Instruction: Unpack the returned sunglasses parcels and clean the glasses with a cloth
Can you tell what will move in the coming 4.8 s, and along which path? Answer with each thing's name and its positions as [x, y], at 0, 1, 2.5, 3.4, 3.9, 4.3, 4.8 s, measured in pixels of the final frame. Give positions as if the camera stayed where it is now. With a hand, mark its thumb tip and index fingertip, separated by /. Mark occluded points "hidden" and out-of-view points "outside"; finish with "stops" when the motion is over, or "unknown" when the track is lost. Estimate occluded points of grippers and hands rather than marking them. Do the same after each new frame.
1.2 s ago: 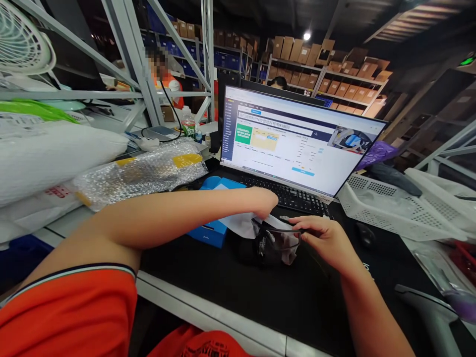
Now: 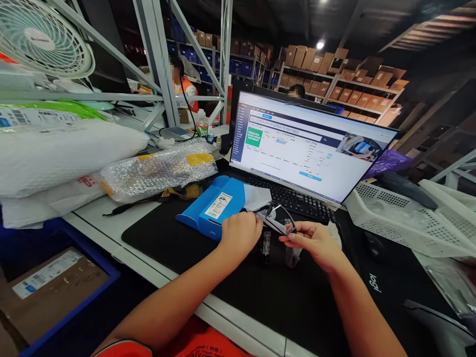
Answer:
dark-framed sunglasses: [276, 220] [275, 235] hidden hidden hidden hidden hidden
white protective sleeve: [257, 199] [246, 205] [277, 231] [385, 198] [363, 200] [346, 202] [329, 210]
grey pouch with blue drawstring: [293, 256] [293, 256] hidden [314, 240] [262, 208] [257, 199] [250, 201]
left hand: [259, 215]/[251, 226] [254, 242]/[253, 250] [284, 273]/[290, 280] [306, 237]/[303, 242] [257, 185]/[253, 182] [264, 225]/[263, 222] [246, 206]/[254, 205]
right hand: [288, 235]/[284, 230] [294, 234]/[285, 230] [292, 242]/[279, 239] [400, 212]/[394, 207] [371, 214]/[373, 206] [351, 216]/[356, 206] [339, 226]/[340, 215]

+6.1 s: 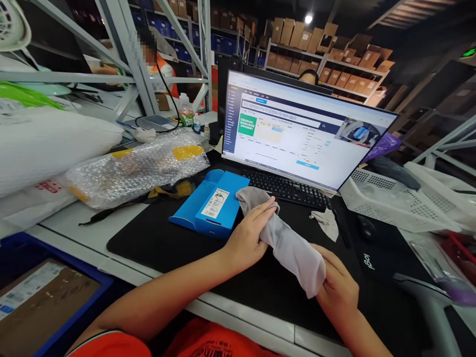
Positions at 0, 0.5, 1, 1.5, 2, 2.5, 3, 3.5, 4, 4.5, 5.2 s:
white protective sleeve: [295, 253] [295, 250] [299, 246] [272, 249] [288, 251] hidden hidden hidden hidden hidden hidden
grey pouch with blue drawstring: [251, 200] [254, 199] [261, 201] [263, 202] [272, 208] [265, 216] [270, 216] [273, 212] [283, 209] [288, 215] [271, 207]
left hand: [259, 235]/[280, 208] [255, 235]/[280, 213] [257, 231]/[280, 207] [266, 233]/[283, 212] [266, 245]/[295, 233] [270, 253]/[297, 245] [263, 259]/[262, 235] [264, 245]/[263, 246] [233, 240]/[232, 253] [251, 220]/[248, 226] [264, 207]/[269, 211]
right hand: [312, 264]/[301, 252] [296, 259]/[292, 254] [306, 259]/[298, 250] [284, 255]/[273, 244] [288, 246]/[283, 236] [278, 238]/[281, 247] [284, 231]/[286, 236] [282, 228]/[285, 234] [339, 206]/[328, 204] [328, 204]/[324, 202] [273, 218]/[276, 206]

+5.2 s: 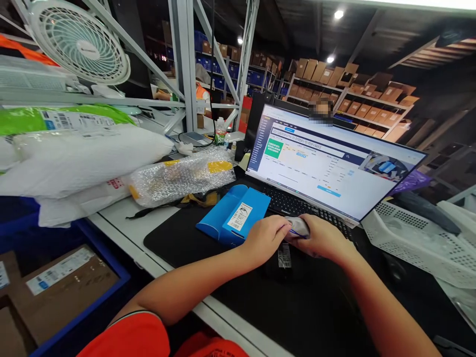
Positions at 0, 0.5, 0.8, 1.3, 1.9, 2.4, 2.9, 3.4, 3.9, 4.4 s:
grey pouch with blue drawstring: [297, 227] [358, 230] [371, 240] [344, 256] [284, 264] [282, 259] [311, 280] [311, 280] [305, 270] [318, 240]
black glasses case: [282, 258] [282, 254] [303, 266] [287, 278] [286, 298] [281, 284] [294, 293] [285, 288] [291, 281] [302, 247]
left hand: [289, 227]/[293, 231] [269, 246]/[276, 253] [289, 262]/[288, 267] [299, 318]/[308, 311] [275, 293]/[284, 279] [269, 295]/[273, 270] [273, 291]/[279, 272] [264, 291]/[267, 276] [270, 270]/[280, 266] [293, 252]/[287, 250]
right hand: [296, 240]/[298, 228] [352, 233]/[359, 219] [359, 243]/[368, 225] [332, 256]/[331, 240] [290, 289]/[284, 262] [281, 294]/[275, 264] [335, 282]/[331, 268] [304, 264]/[303, 260] [300, 272]/[297, 248] [360, 281]/[366, 270]

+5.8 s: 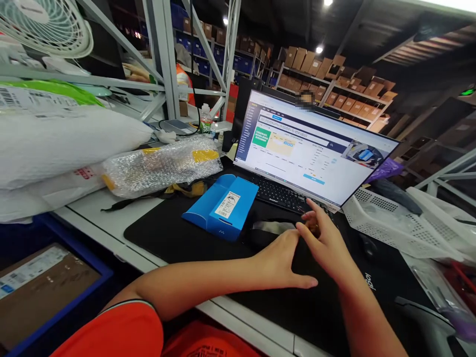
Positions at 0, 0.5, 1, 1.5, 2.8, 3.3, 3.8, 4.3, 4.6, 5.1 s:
yellow sunglasses lens: [312, 225] [305, 216] [304, 207] [307, 211] [319, 201] [323, 203] [314, 203] [322, 206] [321, 204] [318, 207]
pale cleaning cloth: [331, 236] [331, 236] [323, 233] [323, 224] [310, 218] [319, 228] [302, 219] [312, 231] [303, 229] [296, 226]
left hand: [320, 291]/[311, 230] [316, 259]/[317, 229] [312, 245]/[310, 223] [287, 235]/[319, 232] [301, 224]/[304, 211] [297, 223]/[306, 218] [296, 214]/[294, 219] [304, 221]/[306, 220] [303, 218]/[299, 225] [300, 216]/[295, 223]
right hand: [299, 224]/[307, 200] [295, 239]/[311, 190] [315, 222]/[318, 220] [334, 213]/[338, 219] [327, 210]/[332, 223] [326, 211]/[342, 231] [297, 218]/[314, 237] [331, 210]/[333, 236] [311, 215]/[326, 237] [303, 218]/[315, 246]

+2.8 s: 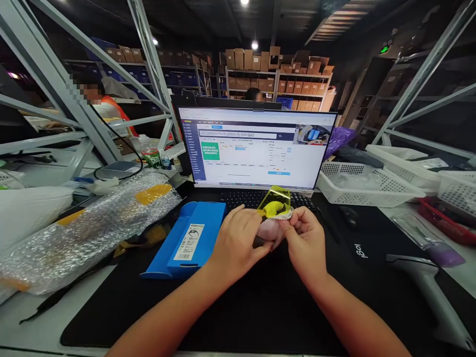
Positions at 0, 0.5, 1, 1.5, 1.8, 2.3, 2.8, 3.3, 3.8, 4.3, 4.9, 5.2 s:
yellow sunglasses lens: [274, 206] [277, 207] [267, 212] [275, 213] [273, 212] [270, 216] [270, 216] [267, 227] [267, 253] [268, 234] [267, 231] [272, 238]
pale cleaning cloth: [270, 230] [283, 237] [264, 232] [279, 241] [267, 245] [260, 243] [262, 242] [286, 238] [278, 273] [294, 244] [329, 211] [325, 214]
left hand: [268, 236]/[266, 221] [264, 236]/[270, 228] [256, 229]/[256, 236] [266, 234]/[269, 232] [263, 232]/[262, 241] [260, 231]/[259, 240] [262, 231]/[260, 239] [257, 250]/[258, 250] [256, 263]/[257, 261] [258, 248]/[254, 243] [262, 245]/[257, 241] [263, 252]/[263, 245]
right hand: [280, 216]/[292, 227] [282, 217]/[305, 231] [257, 235]/[280, 250] [286, 213]/[300, 238] [267, 228]/[292, 244] [262, 233]/[285, 258] [264, 231]/[286, 251] [286, 222]/[315, 224] [261, 261]/[290, 254] [287, 231]/[319, 229] [329, 193]/[347, 175] [329, 199]/[328, 197]

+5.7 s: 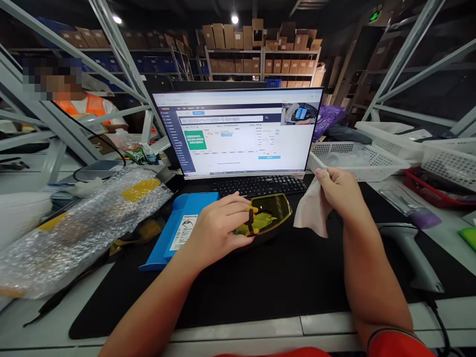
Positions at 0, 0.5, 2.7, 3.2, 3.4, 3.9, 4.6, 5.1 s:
yellow sunglasses lens: [263, 216] [241, 188] [251, 197] [256, 213] [262, 238] [264, 179] [255, 196] [267, 208]
pale cleaning cloth: [313, 208] [269, 215] [265, 201] [265, 228] [274, 248] [265, 213] [270, 216] [274, 227]
left hand: [256, 227]/[251, 226] [246, 208]/[227, 224] [266, 220]/[260, 209] [245, 231]/[247, 230] [243, 239]/[248, 237] [233, 198]/[216, 170] [251, 216]/[252, 189] [260, 226]/[269, 196]
right hand: [316, 171]/[327, 187] [268, 202]/[260, 209] [272, 184]/[282, 197] [271, 218]/[293, 211] [274, 240]/[286, 244] [280, 202]/[299, 210] [276, 198]/[301, 211] [276, 198]/[304, 213]

